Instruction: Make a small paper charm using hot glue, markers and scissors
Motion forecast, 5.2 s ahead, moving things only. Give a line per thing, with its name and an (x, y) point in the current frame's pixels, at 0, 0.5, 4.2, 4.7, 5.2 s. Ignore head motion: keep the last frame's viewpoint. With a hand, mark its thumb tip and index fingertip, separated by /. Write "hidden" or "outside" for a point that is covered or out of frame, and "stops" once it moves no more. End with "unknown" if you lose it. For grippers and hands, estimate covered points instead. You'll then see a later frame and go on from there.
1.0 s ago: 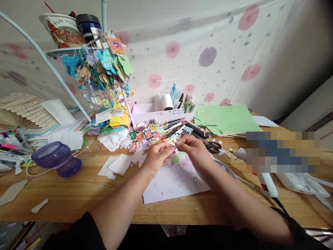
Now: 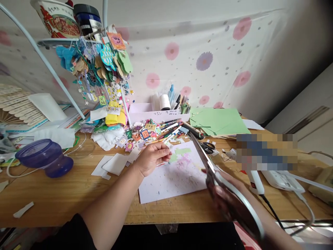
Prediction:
large silver scissors: (216, 178) (204, 200) hidden hidden hidden
tiny white paper piece: (171, 152) (172, 153) (149, 183) (147, 184) (149, 179)
left hand: (171, 151)/(169, 153) (172, 155)/(170, 157) (150, 189)/(152, 182) (149, 189)/(149, 184) (149, 185)/(153, 179)
right hand: (212, 184)/(203, 171) (222, 212)/(190, 199) unknown

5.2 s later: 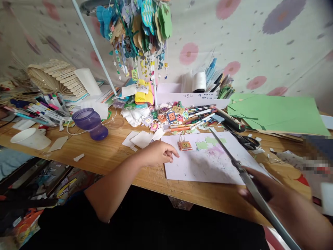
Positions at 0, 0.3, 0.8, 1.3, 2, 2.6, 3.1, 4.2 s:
tiny white paper piece: (175, 158) (176, 155) (177, 152) (178, 146) (180, 147) (182, 148) (182, 149) (204, 134)
left hand: (173, 163)/(177, 159) (174, 158)/(178, 155) (177, 152)/(177, 153) (180, 146)/(179, 145) (181, 149)/(181, 148) (179, 148)/(181, 149) (180, 149)/(181, 150) (191, 143)/(189, 140)

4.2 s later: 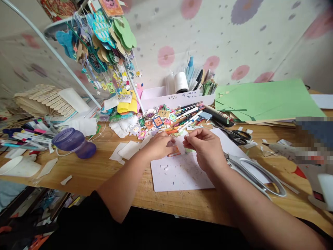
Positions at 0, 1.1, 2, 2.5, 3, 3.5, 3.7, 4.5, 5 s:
orange square paper charm with string loop: (173, 152) (170, 139) (174, 141) stops
tiny white paper piece: (184, 138) (180, 139) (182, 141) (181, 144) (182, 145) (180, 144) stops
left hand: (177, 148)/(176, 145) (175, 141)/(172, 132) (176, 141)/(172, 135) (177, 145)/(172, 138) (178, 146)/(173, 139) (179, 144)/(170, 137) (178, 144)/(170, 138) (180, 149)/(176, 136) (180, 146)/(176, 140)
right hand: (185, 136)/(192, 137) (182, 141)/(183, 136) (186, 143)/(185, 140) (187, 145)/(186, 142) (187, 147)/(182, 142) (185, 145)/(182, 141) (185, 145)/(182, 141) (183, 142)/(186, 140) (182, 141)/(185, 144)

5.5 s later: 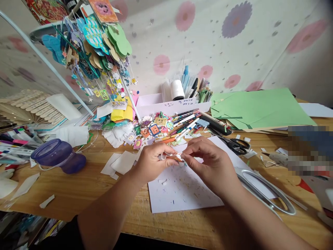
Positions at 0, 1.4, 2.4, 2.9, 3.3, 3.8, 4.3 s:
white hot glue gun: (317, 182) (317, 182) (213, 149) (214, 150) (218, 152) (221, 161) (213, 153)
orange square paper charm with string loop: (174, 158) (168, 145) (154, 138) (159, 141) (160, 142) (161, 143) (159, 145)
left hand: (180, 162)/(176, 155) (174, 149)/(171, 147) (161, 142)/(158, 136) (166, 144)/(161, 139) (166, 146)/(161, 140) (165, 147)/(162, 142) (164, 149)/(163, 146)
right hand: (184, 155)/(185, 159) (320, 225)/(323, 222) (199, 164)/(197, 165) (204, 162)/(207, 175) (201, 163)/(198, 163) (205, 169)/(197, 162) (199, 167)/(197, 170)

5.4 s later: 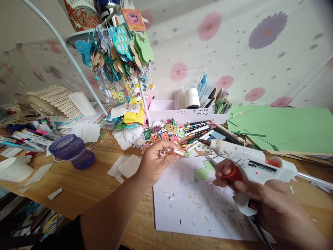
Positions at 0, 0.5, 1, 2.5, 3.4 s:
white hot glue gun: (252, 167) (233, 183) (217, 196) (240, 173) (246, 175)
orange square paper charm with string loop: (172, 151) (166, 142) (163, 144) (173, 148) (171, 147)
left hand: (179, 156)/(177, 150) (171, 143)/(166, 144) (168, 144)/(162, 144) (170, 144)/(179, 151) (169, 144)/(172, 149)

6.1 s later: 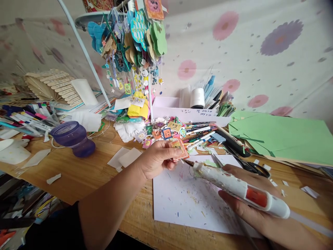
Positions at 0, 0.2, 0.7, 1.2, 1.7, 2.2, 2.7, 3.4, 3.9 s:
white hot glue gun: (239, 189) (237, 188) (241, 188) (246, 188) (261, 171) (242, 178) (221, 177) (199, 176) (217, 166)
orange square paper charm with string loop: (178, 149) (179, 149) (180, 150) (178, 148) (176, 143) (177, 153) (171, 151) (165, 169) (167, 171)
left hand: (185, 151)/(181, 154) (185, 152)/(181, 154) (186, 157)/(183, 158) (184, 155)/(182, 153) (180, 147)/(179, 149) (182, 153)/(181, 154) (173, 153)/(169, 156) (158, 171)/(159, 174) (163, 175)/(168, 174)

